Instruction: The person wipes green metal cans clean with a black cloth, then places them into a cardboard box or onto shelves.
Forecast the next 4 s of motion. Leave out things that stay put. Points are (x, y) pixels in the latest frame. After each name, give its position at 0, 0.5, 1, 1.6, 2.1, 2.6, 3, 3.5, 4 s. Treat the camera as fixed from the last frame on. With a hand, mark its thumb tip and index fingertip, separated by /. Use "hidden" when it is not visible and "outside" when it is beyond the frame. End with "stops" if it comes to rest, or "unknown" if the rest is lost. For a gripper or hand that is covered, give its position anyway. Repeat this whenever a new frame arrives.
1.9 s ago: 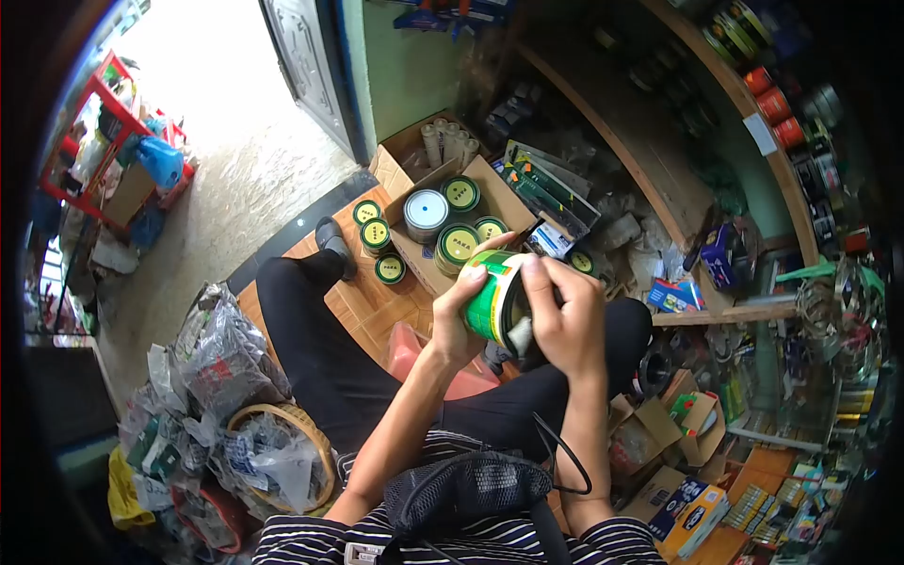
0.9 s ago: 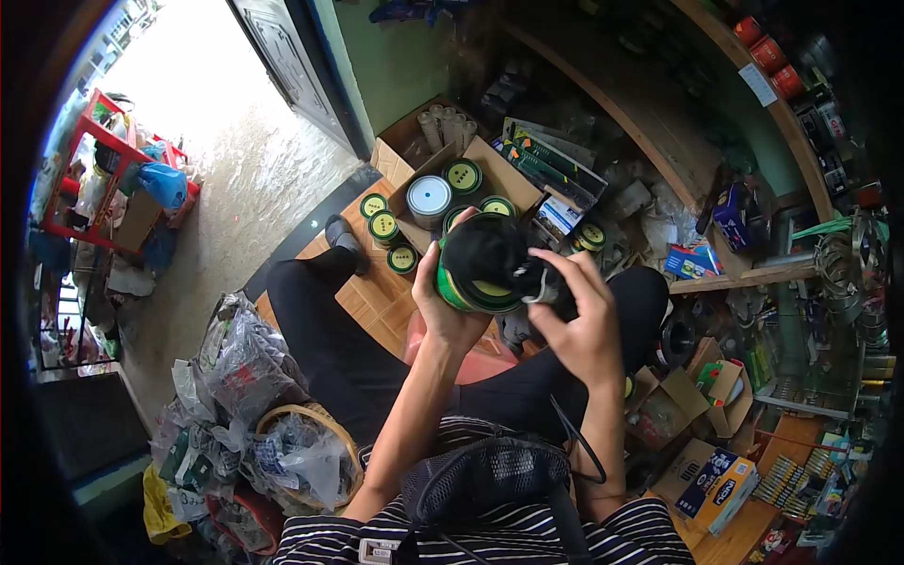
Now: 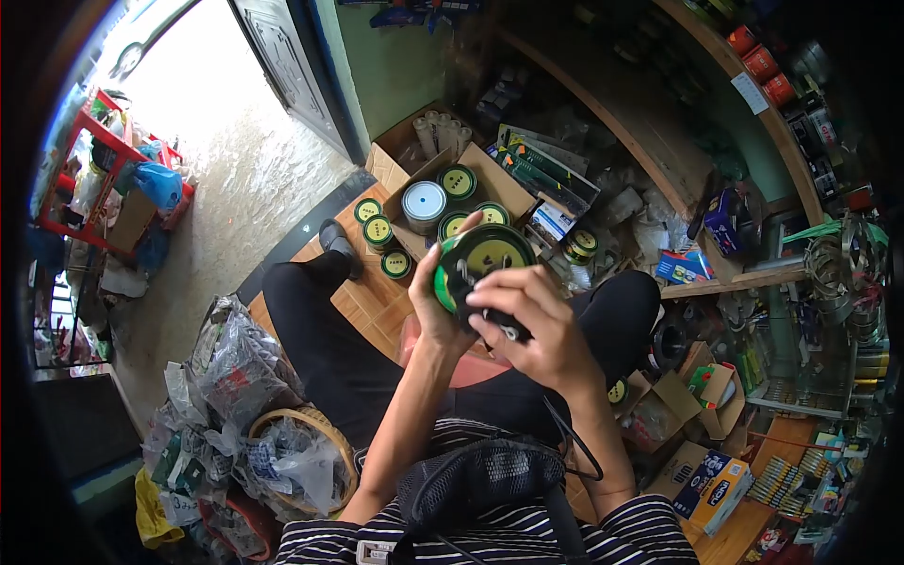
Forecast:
green metal can with yellow PAKA lid: (480, 268) (475, 276) (478, 300) (478, 290) (466, 278) (484, 299) (480, 302) (480, 284) (480, 274)
black cloth: (497, 314) (528, 295) (525, 280) (516, 271) (476, 304) (532, 322) (510, 308) (511, 322) (510, 305)
left hand: (433, 248)/(479, 217) (444, 248)/(485, 230) (449, 262)/(499, 251) (444, 259)/(482, 239) (431, 261)/(471, 237) (440, 263)/(486, 240) (457, 264)/(499, 244) (442, 256)/(476, 238) (440, 250)/(456, 231)
right hand: (479, 323)/(478, 300) (515, 284)/(520, 274) (514, 264)/(525, 256) (500, 253)/(514, 259) (468, 301)/(486, 306) (517, 285)/(534, 303) (482, 273)/(499, 278) (486, 296)/(505, 308) (470, 305)/(511, 241)

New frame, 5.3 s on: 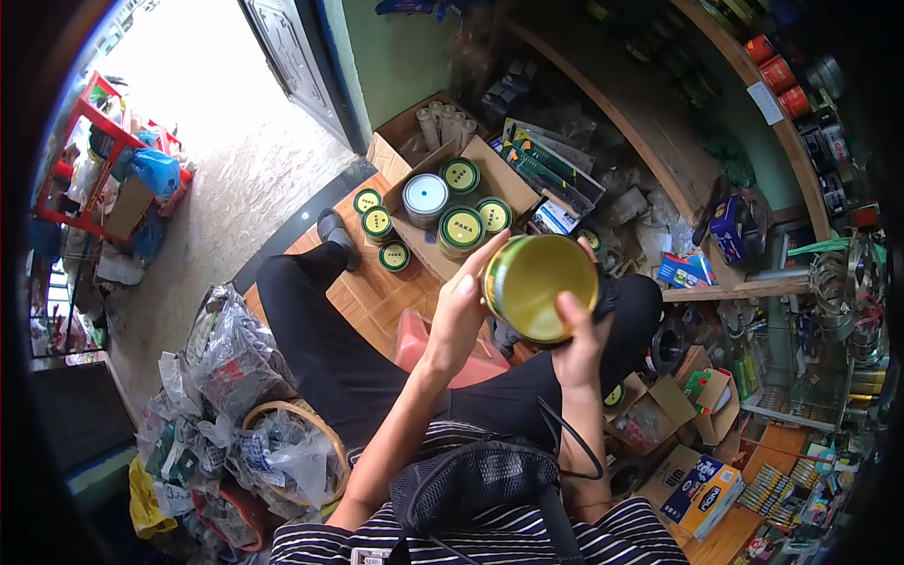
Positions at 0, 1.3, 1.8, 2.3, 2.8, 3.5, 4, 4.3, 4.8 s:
green metal can with yellow PAKA lid: (541, 287) (468, 305) (448, 325) (451, 265) (427, 183) stops
black cloth: (603, 299) (507, 329) (489, 308) (515, 285) (494, 289) (519, 250) (541, 126) (563, 185) (543, 163)
left hand: (480, 270)/(500, 233) (423, 295)/(449, 275) (443, 297)/(457, 276) (449, 251)/(458, 246) (413, 161)/(401, 172) (423, 178)/(423, 178) (491, 110)/(493, 112) (514, 78)/(520, 84) (504, 9)/(517, 29)
right hand: (565, 295)/(576, 245) (499, 326)/(500, 290) (477, 306)/(471, 273) (519, 265)/(518, 275) (502, 274)/(502, 283) (520, 225)/(513, 232) (573, 133)/(562, 150) (594, 173)/(578, 166) (544, 206)/(544, 199)

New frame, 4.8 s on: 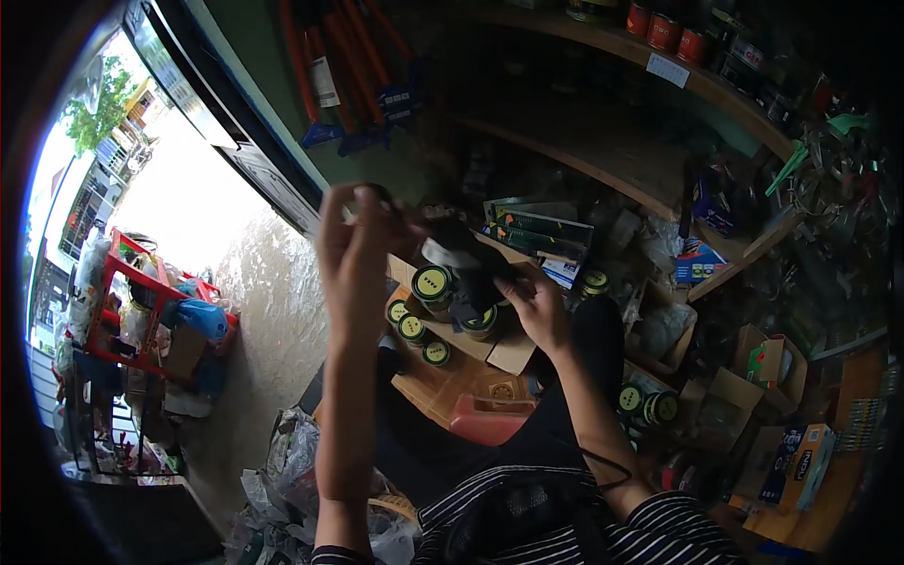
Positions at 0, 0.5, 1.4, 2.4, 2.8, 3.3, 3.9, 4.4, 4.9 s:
black cloth: (463, 257) (425, 278) (434, 296) (396, 259) (393, 251) (411, 306) (424, 298) (422, 309) (396, 311)
green metal can with yellow PAKA lid: hidden hidden hidden hidden (553, 97) (429, 271) (441, 254) (446, 291) (425, 299)
left hand: (366, 191)/(386, 191) (416, 289)/(413, 275) (470, 291)/(473, 264) (416, 242)/(413, 248) (414, 241)/(410, 231) (441, 278)/(438, 255) (433, 251)/(447, 238) (429, 263)/(452, 247) (408, 273)/(425, 253)
right hand: (497, 280)/(499, 274) (400, 248)/(412, 243) (476, 246)/(475, 259) (545, 91)/(554, 77) (544, 91)/(570, 85) (420, 294)/(454, 233) (425, 263)/(454, 216) (497, 312)/(507, 279) (605, 453)/(604, 449)

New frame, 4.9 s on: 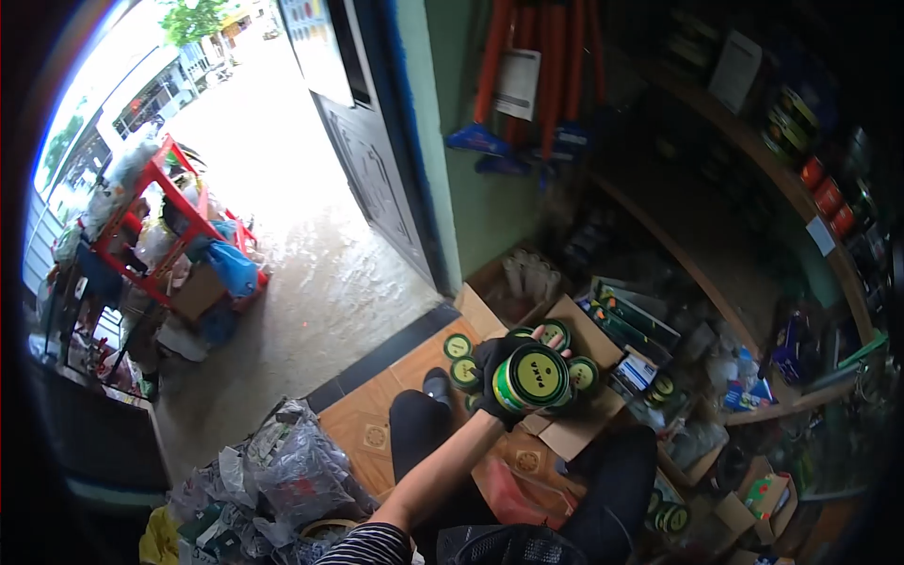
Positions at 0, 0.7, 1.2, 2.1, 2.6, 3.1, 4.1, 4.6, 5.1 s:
black cloth: (493, 379) (483, 376) (506, 366) (523, 367) (525, 358) (528, 365) (527, 359) (534, 367) (541, 388)
green metal can with yellow PAKA lid: (531, 377) (526, 370) (538, 372) (572, 350) (586, 342) (569, 343) (573, 345) (571, 353) (582, 347)
left hand: (524, 345)/(544, 325) (513, 339)/(534, 318) (530, 333)/(547, 316) (560, 355)/(555, 326) (561, 351)/(565, 324) (572, 362)/(559, 324) (562, 337)/(557, 320) (562, 362)/(558, 325) (544, 354)/(549, 334)
right hand: (622, 552)/(620, 547) (639, 517)/(638, 512) (663, 509)/(662, 505) (570, 368)/(603, 314) (582, 359)/(615, 314) (553, 368)/(594, 311) (576, 344)/(576, 333) (587, 340)/(578, 335) (605, 335)/(605, 324)

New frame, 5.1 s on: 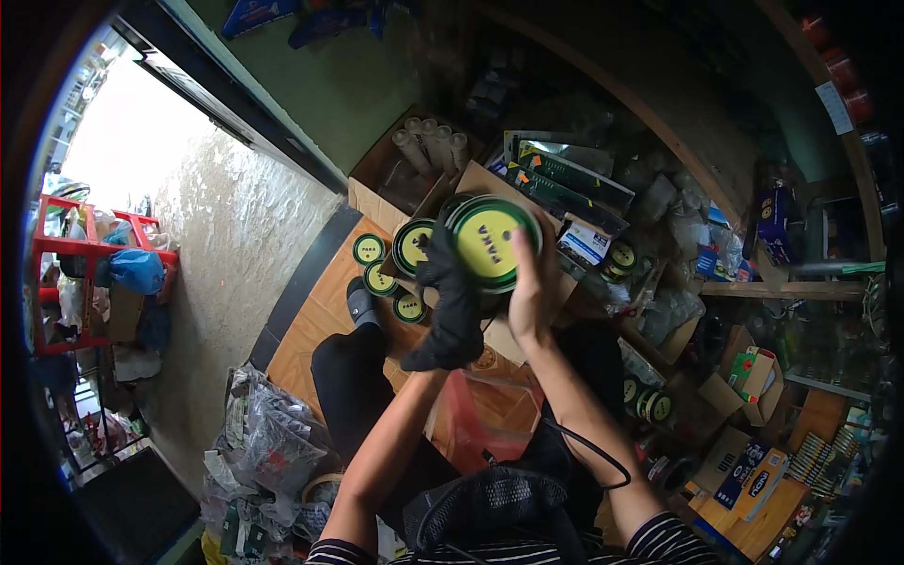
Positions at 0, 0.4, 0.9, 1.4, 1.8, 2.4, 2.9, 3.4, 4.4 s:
black cloth: (448, 308) (381, 292) (383, 289) (399, 296) (386, 287) (375, 276) (403, 286) (417, 296) (414, 256)
green metal can with yellow PAKA lid: (490, 244) (436, 280) (430, 263) (441, 260) (438, 268) (435, 266) (460, 268) (444, 247) (457, 241)
left hand: (443, 260)/(443, 230) (442, 267)/(430, 236) (445, 264)/(419, 222) (443, 261)/(430, 231) (446, 258)/(429, 230) (433, 250)/(423, 232) (444, 258)/(440, 234) (432, 248)/(447, 224) (451, 256)/(443, 230)
right hand: (517, 230)/(518, 207) (437, 341)/(452, 224) (420, 318)/(469, 215) (427, 296)/(472, 212) (437, 299)/(468, 215) (441, 285)/(470, 211) (444, 288)/(479, 219) (441, 289)/(479, 201) (451, 275)/(478, 219)

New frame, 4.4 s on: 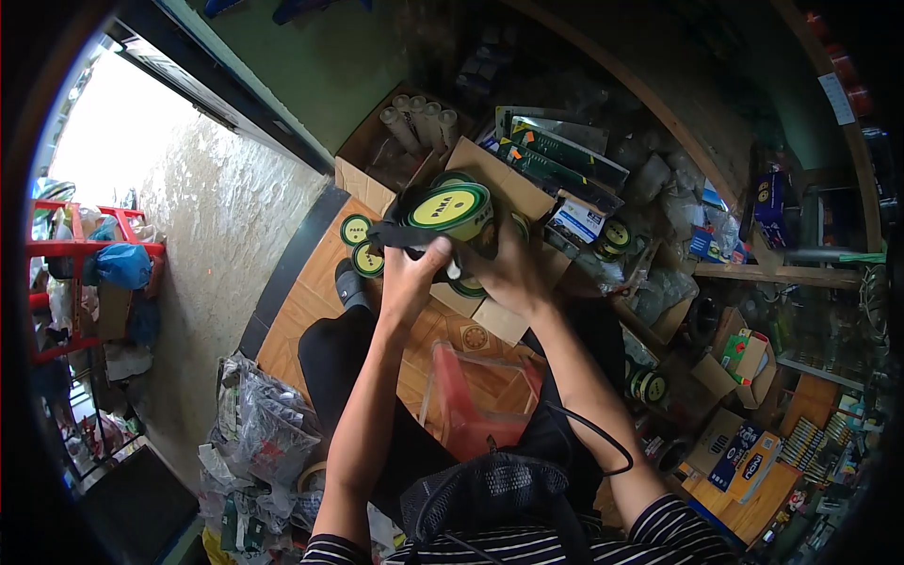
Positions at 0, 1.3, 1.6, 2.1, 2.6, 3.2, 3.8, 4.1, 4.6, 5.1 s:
black cloth: (405, 233) (467, 167) (551, 196) (407, 209) (388, 223) (503, 238) (506, 275) (493, 274) (400, 222) (406, 204)
green metal can with yellow PAKA lid: (451, 216) (514, 208) (478, 237) hidden hidden (427, 224) (430, 244) (397, 251) (366, 211) (385, 206)
left hand: (444, 232)/(435, 206) (446, 250)/(415, 170) (492, 304)/(431, 176) (353, 252)/(409, 214) (353, 254)/(404, 213) (468, 270)/(347, 189) (347, 223)/(405, 185) (314, 266)/(412, 212) (318, 213)/(370, 173) (380, 205)/(399, 174)
right hand: (445, 252)/(471, 194) (471, 281)/(533, 175) (456, 303)/(520, 203) (376, 293)/(371, 267) (417, 280)/(415, 228) (490, 218)/(468, 202) (495, 267)/(474, 228) (463, 275)/(473, 201) (398, 225)/(384, 176) (409, 218)/(414, 183)

